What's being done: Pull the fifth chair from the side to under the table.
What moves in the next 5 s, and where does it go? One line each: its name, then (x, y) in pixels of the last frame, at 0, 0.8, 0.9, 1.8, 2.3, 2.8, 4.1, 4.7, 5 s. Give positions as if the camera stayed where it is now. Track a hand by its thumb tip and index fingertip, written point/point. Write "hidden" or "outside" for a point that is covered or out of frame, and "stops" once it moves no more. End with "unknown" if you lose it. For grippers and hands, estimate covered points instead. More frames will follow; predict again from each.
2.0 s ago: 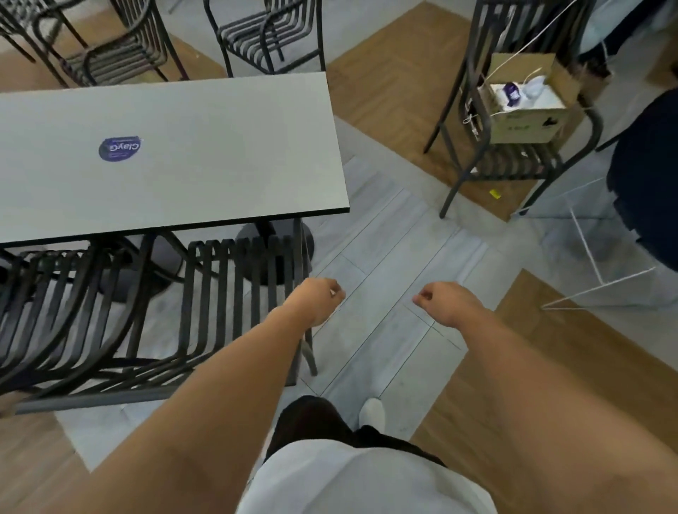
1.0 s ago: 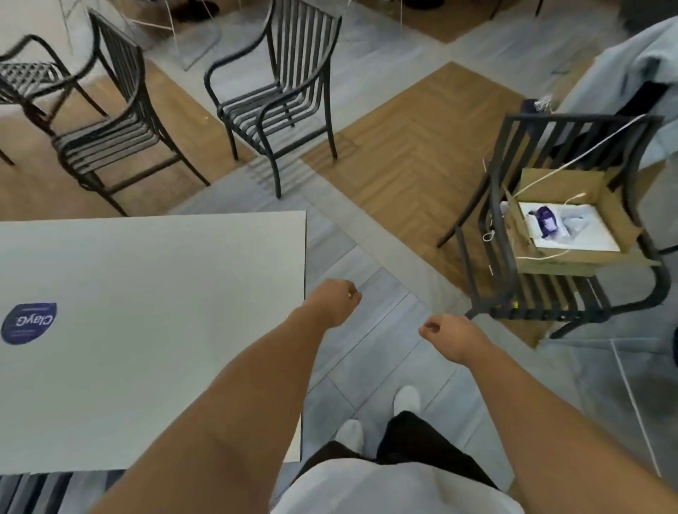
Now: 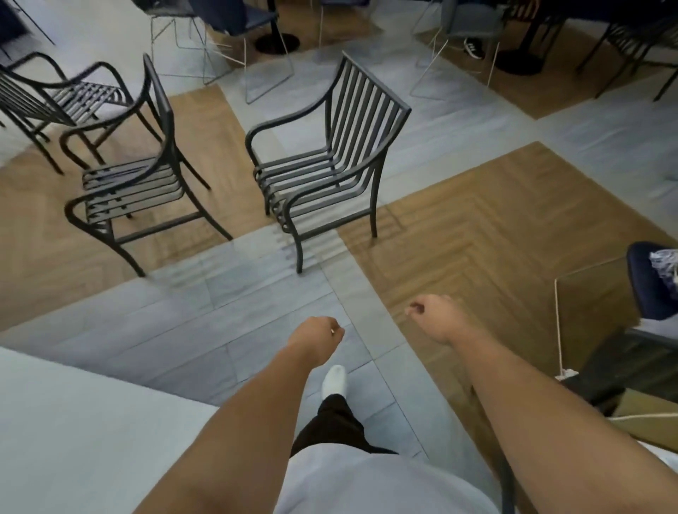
dark gray slatted armchair: (320, 170) (320, 170) (320, 170) (320, 170) (320, 170) (320, 170) (326, 165) (324, 177) (315, 184)
left hand: (340, 322)/(335, 326) (369, 175)/(365, 185) (375, 167)/(371, 177) (352, 103)/(351, 114) (350, 92)/(351, 103) (371, 94)/(373, 104) (387, 93)/(377, 103) (375, 103)/(364, 110) (364, 115)/(351, 123)
right hand: (410, 303)/(413, 304) (422, 180)/(424, 185) (424, 161)/(425, 166) (375, 62)/(375, 68) (357, 57)/(356, 65) (361, 62)/(360, 68) (358, 78)/(358, 84) (331, 91)/(332, 100) (316, 102)/(318, 110)

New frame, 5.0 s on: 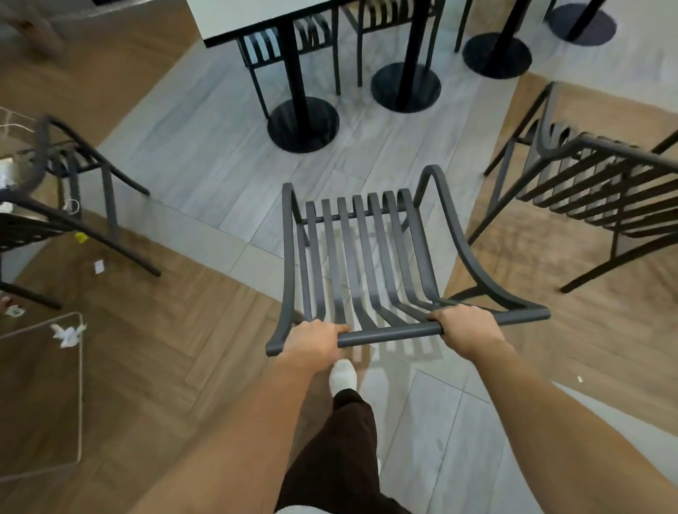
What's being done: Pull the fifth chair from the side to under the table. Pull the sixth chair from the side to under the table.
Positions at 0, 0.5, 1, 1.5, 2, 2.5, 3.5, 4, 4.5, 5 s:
dark gray slatted armchair: (373, 276) (369, 229) (369, 187) (353, 154) (330, 122) (325, 113) stops
dark gray slatted armchair: (593, 185) (593, 185) (593, 185) (593, 185) (593, 185) (593, 185) (593, 185) (593, 185) (593, 185) (562, 209)
left hand: (335, 338)/(352, 321) (347, 264)/(359, 254) (358, 207)/(366, 200) (342, 157)/(350, 153) (313, 107)/(319, 106) (305, 94)/(309, 92) (403, 22)/(398, 36) (550, 60)/(536, 73) (659, 123)/(635, 135) (675, 139)/(642, 148)
right hand: (443, 320)/(431, 320) (443, 243)/(428, 246) (444, 177)/(432, 184) (417, 131)/(407, 136) (381, 83)/(374, 90) (370, 72)/(363, 77) (461, 14)/(463, 29) (620, 68)/(614, 85) outside outside

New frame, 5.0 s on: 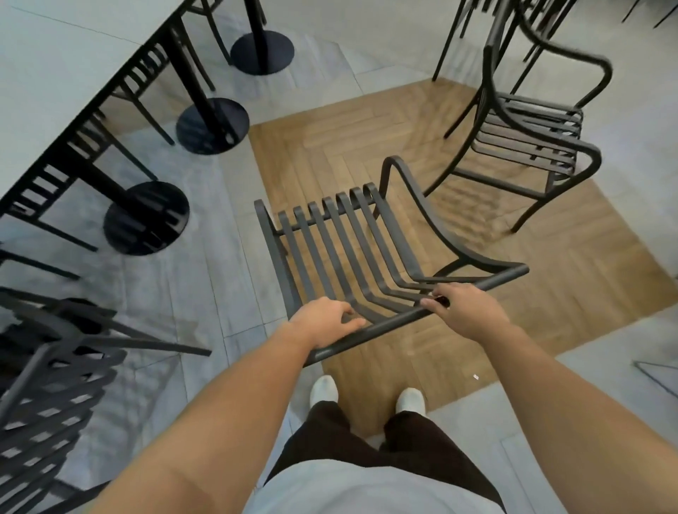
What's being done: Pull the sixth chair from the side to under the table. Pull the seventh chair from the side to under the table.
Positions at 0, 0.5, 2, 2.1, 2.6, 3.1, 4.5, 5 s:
dark gray slatted armchair: (360, 265) (357, 265) (297, 260) (289, 258) (242, 241) (198, 223) (148, 168) (148, 168)
left hand: (367, 323)/(353, 317) (375, 338)/(365, 327) (355, 299)/(350, 296) (344, 296)/(340, 292) (259, 266)/(258, 265) (200, 241)/(201, 242) (158, 124)/(154, 137) (244, 69)/(241, 80)
right hand: (423, 299)/(433, 299) (441, 310)/(443, 302) (385, 219)/(380, 218) (374, 215)/(369, 214) (297, 195)/(291, 194) (241, 172)/(236, 174) (182, 98)/(189, 105) (295, 68)/(306, 74)

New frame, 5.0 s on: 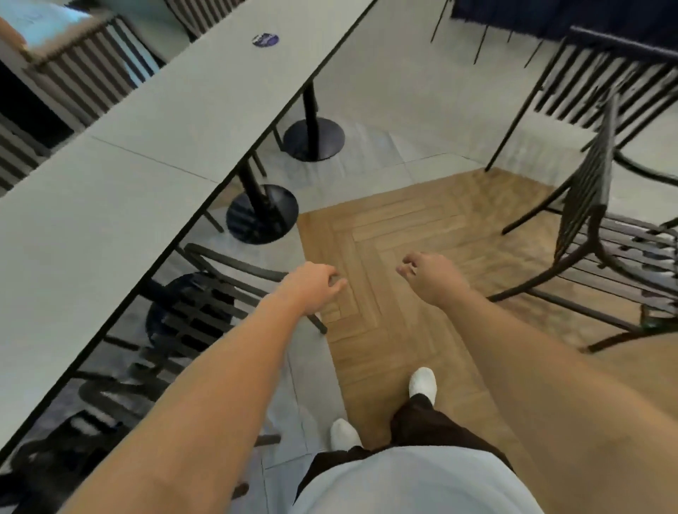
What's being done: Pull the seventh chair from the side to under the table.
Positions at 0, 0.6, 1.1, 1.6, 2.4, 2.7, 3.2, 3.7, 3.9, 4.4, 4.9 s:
dark gray slatted armchair: (614, 238) (614, 238) (614, 238) (614, 238) (606, 235) (607, 233) (606, 228) (591, 216) (577, 212) (539, 205) (513, 204)
left hand: (351, 276)/(340, 273) (533, 249)/(517, 244) (584, 198)/(568, 196) (593, 128)/(583, 133) (602, 130)/(615, 135) (603, 137)/(610, 141) (595, 140)/(600, 144) (579, 155)/(579, 158) (569, 166)/(572, 165) (540, 194)/(537, 194) (535, 214)/(530, 212)
right hand: (405, 265)/(411, 261) (585, 263)/(586, 268) (645, 213)/(642, 220) (632, 140)/(632, 157) (597, 163)/(601, 174) (597, 172)/(596, 179) (598, 181)/(595, 185) (601, 205)/(597, 208) (604, 214)/(597, 216) (602, 229)/(587, 229) (595, 233)/(584, 233)

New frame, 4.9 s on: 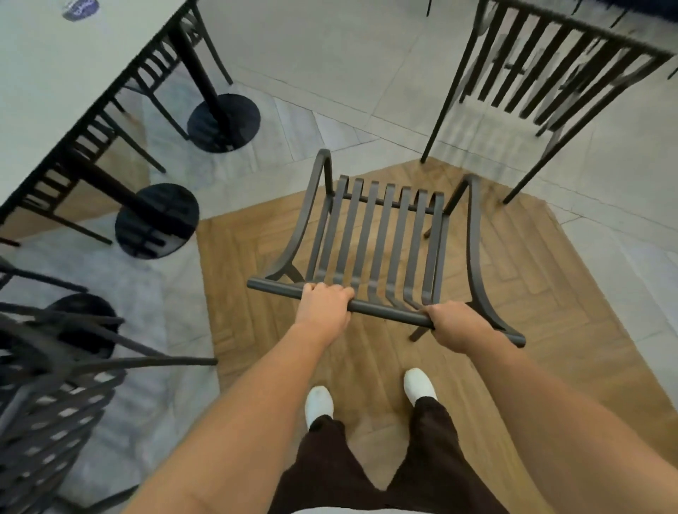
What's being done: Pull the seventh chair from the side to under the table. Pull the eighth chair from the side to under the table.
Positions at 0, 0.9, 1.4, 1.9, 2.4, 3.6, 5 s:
dark gray slatted armchair: (379, 252) (322, 283) (272, 279) (228, 262) (187, 241) (210, 183) (210, 183)
left hand: (350, 305)/(349, 298) (354, 362)/(351, 351) (304, 342)/(297, 337) (232, 297)/(227, 294) (177, 264)/(175, 258) (125, 180)/(129, 196) outside/(459, 4)
right hand: (432, 328)/(423, 323) (423, 306)/(403, 305) (357, 271)/(346, 276) (285, 230)/(280, 230) (229, 196)/(228, 199) (155, 137)/(180, 146) (539, 16)/(541, 32)

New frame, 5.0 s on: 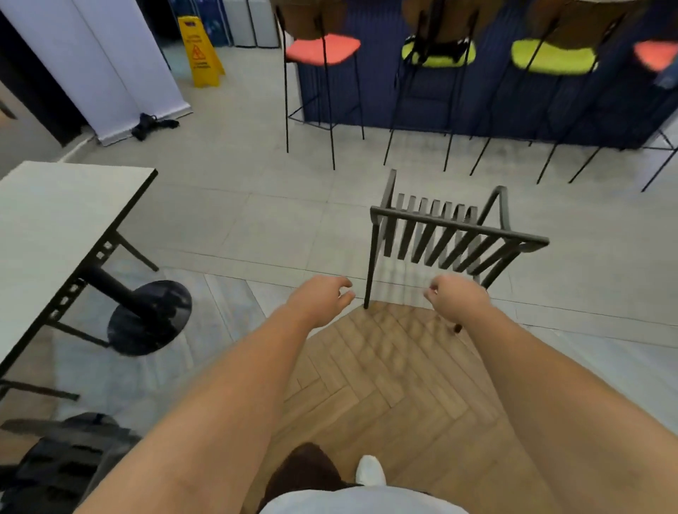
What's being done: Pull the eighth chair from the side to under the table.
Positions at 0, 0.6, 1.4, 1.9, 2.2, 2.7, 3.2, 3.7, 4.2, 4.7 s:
dark gray slatted armchair: (443, 238) (443, 238) (436, 238) (434, 241) (432, 243) (406, 251) (370, 265) (334, 289) (296, 319) (261, 316)
left hand: (353, 290)/(349, 284) (405, 210)/(404, 211) (414, 221)/(414, 215) (409, 221)/(413, 225) (408, 223)/(414, 226) (400, 246)/(403, 246) (377, 275)/(378, 272) (374, 305)/(370, 302) (355, 326)/(352, 321) (297, 323)/(292, 319)
right hand: (427, 287)/(434, 293) (471, 216)/(474, 224) (468, 228)/(477, 222) (480, 235)/(481, 236) (484, 236)/(484, 238) (470, 244)/(473, 246) (443, 251)/(443, 251) (411, 249)/(409, 250) (364, 253)/(361, 252) (318, 253)/(319, 251)

